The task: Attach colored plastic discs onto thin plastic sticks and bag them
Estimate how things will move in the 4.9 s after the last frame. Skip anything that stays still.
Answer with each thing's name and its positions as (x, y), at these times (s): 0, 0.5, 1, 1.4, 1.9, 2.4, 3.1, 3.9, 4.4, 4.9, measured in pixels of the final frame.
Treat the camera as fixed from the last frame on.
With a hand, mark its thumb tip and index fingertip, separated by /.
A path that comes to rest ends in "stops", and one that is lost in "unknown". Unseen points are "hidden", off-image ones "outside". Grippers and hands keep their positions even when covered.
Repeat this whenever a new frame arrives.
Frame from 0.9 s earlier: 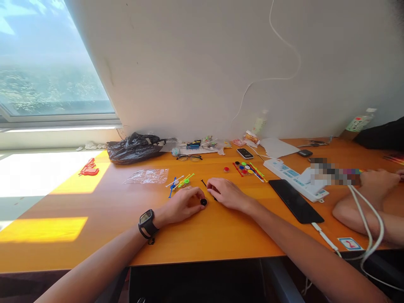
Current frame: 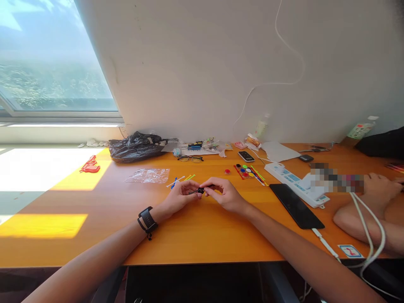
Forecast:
black plastic disc: (201, 190) (199, 189) (200, 189) (197, 195) (200, 191) (200, 187) (196, 183) hidden hidden hidden
thin black plastic stick: (206, 191) (206, 191) (206, 191) (204, 196) (204, 189) (202, 188) (198, 183) (202, 186) hidden hidden
left hand: (205, 196)/(203, 191) (205, 194)/(203, 191) (200, 193)/(202, 191) (198, 199)/(199, 197) (201, 192)/(203, 190) (201, 188)/(200, 186) (199, 186)/(193, 185) (200, 200)/(204, 197) (206, 212)/(212, 201) (207, 218)/(214, 203)
right hand: (205, 189)/(201, 189) (202, 192)/(202, 193) (205, 192)/(203, 193) (203, 198)/(203, 200) (204, 192)/(204, 195) (208, 184)/(203, 175) (204, 186)/(211, 203) (218, 180)/(220, 170) (221, 177)/(229, 176) (225, 176)/(227, 173)

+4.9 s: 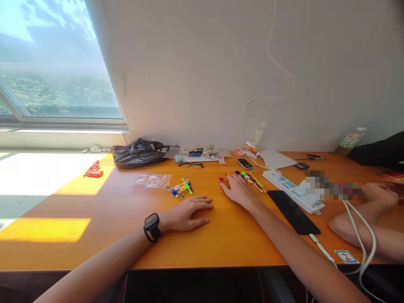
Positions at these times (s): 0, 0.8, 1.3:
right hand: (225, 182)/(227, 179) (224, 179)/(223, 182) (212, 185)/(213, 186)

